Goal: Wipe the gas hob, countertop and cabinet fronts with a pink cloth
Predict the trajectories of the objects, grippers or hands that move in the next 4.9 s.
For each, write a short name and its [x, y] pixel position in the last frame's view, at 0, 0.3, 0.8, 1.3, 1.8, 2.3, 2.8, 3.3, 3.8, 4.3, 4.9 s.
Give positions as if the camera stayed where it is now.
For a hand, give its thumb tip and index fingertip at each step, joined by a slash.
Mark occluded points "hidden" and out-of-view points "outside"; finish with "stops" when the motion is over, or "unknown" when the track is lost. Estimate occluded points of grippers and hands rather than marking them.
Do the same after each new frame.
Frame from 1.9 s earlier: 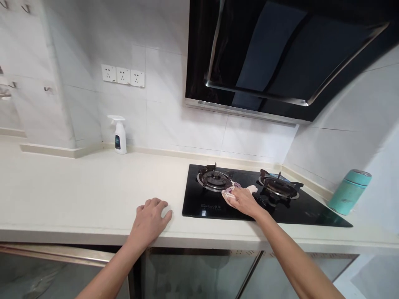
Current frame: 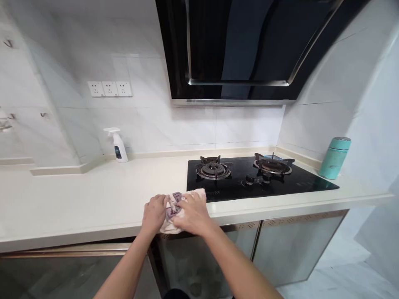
pink cloth: [178, 210] [190, 216] [228, 213] [191, 182] [200, 189] [223, 183] [181, 204] [198, 199] stops
left hand: [168, 197]/[170, 201] [168, 197]/[169, 198] [173, 203]/[172, 202] [170, 201]/[170, 202] [170, 202]/[171, 202] [171, 202]/[171, 202] [165, 194]/[166, 191] [205, 209]/[198, 188] [206, 204]/[199, 189] stops
right hand: [175, 217]/[180, 206] [196, 230]/[195, 211] [237, 216]/[231, 207] [190, 183]/[192, 176] [203, 193]/[205, 186] [224, 183]/[226, 179] [180, 216]/[182, 196] [232, 192]/[231, 185] [266, 192]/[258, 187] [240, 199]/[232, 193] [258, 195]/[249, 191]

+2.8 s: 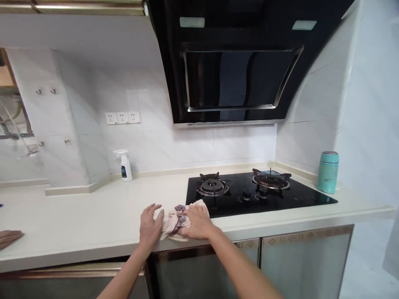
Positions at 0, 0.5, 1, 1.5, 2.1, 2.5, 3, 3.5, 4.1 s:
pink cloth: [180, 222] [197, 216] [198, 216] [196, 216] [196, 216] [196, 216] [197, 216] [196, 216] [257, 227]
left hand: [164, 212]/[166, 208] [203, 226]/[197, 205] [204, 222]/[198, 206] [205, 221]/[198, 207] [205, 220]/[198, 207] [204, 220]/[198, 207] [204, 220]/[198, 207] [206, 222]/[199, 206] [276, 242]/[269, 217]
right hand: [178, 234]/[181, 214] [230, 209]/[229, 202] [263, 207]/[256, 203] [238, 216]/[231, 210] [257, 211]/[248, 208] [260, 211]/[252, 210] [249, 213]/[248, 212] [270, 238]/[275, 257] [271, 223]/[264, 209]

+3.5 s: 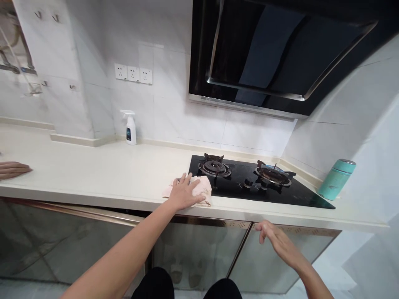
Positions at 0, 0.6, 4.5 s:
pink cloth: [196, 190] [251, 212] [190, 209]
left hand: [204, 197]/[200, 182] [266, 228]/[265, 206] [214, 219]/[204, 198]
right hand: [263, 223]/[262, 239] [264, 211]/[260, 198] [263, 208]/[256, 198]

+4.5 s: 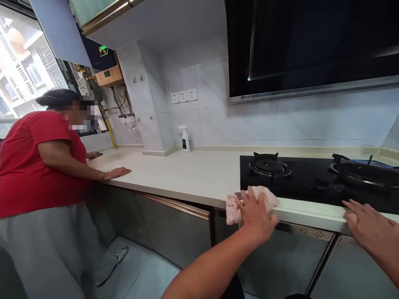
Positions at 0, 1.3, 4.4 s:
left hand: [277, 217]/[262, 194] [222, 182]/[220, 183] [222, 184]/[222, 185]
right hand: [351, 213]/[337, 200] [238, 208]/[242, 192] unknown

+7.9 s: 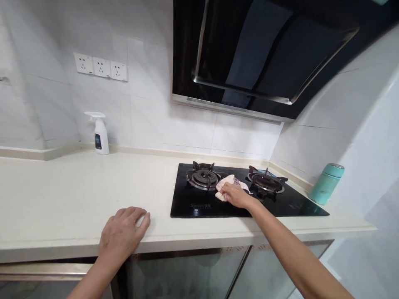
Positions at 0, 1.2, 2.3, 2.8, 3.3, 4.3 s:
pink cloth: [229, 187] [226, 206] [152, 219] [90, 233] [143, 240] [223, 223]
left hand: [145, 215]/[145, 217] [247, 215]/[237, 206] [163, 213]/[160, 208] [95, 221]/[95, 216] [156, 251]/[151, 239] [239, 244]/[231, 231]
right hand: [226, 196]/[221, 196] [271, 207]/[265, 209] [266, 210]/[263, 207] unknown

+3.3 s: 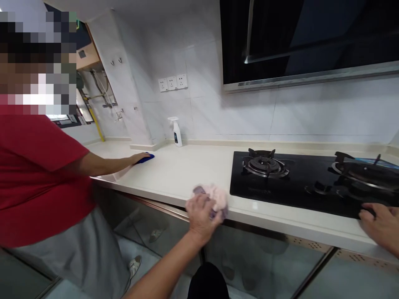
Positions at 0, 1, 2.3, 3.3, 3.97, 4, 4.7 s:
pink cloth: [210, 202] [285, 206] [338, 215] [356, 232] [305, 224] [318, 226] [318, 248]
left hand: [220, 212]/[216, 203] [307, 231]/[296, 216] [229, 204]/[229, 197] [227, 205]/[230, 198] [224, 203]/[229, 196] stops
right hand: [365, 209]/[360, 199] [328, 201]/[312, 196] [332, 192]/[337, 193] [335, 235]/[344, 223] [295, 240]/[301, 227] [308, 241]/[315, 230] [334, 248]/[362, 247]

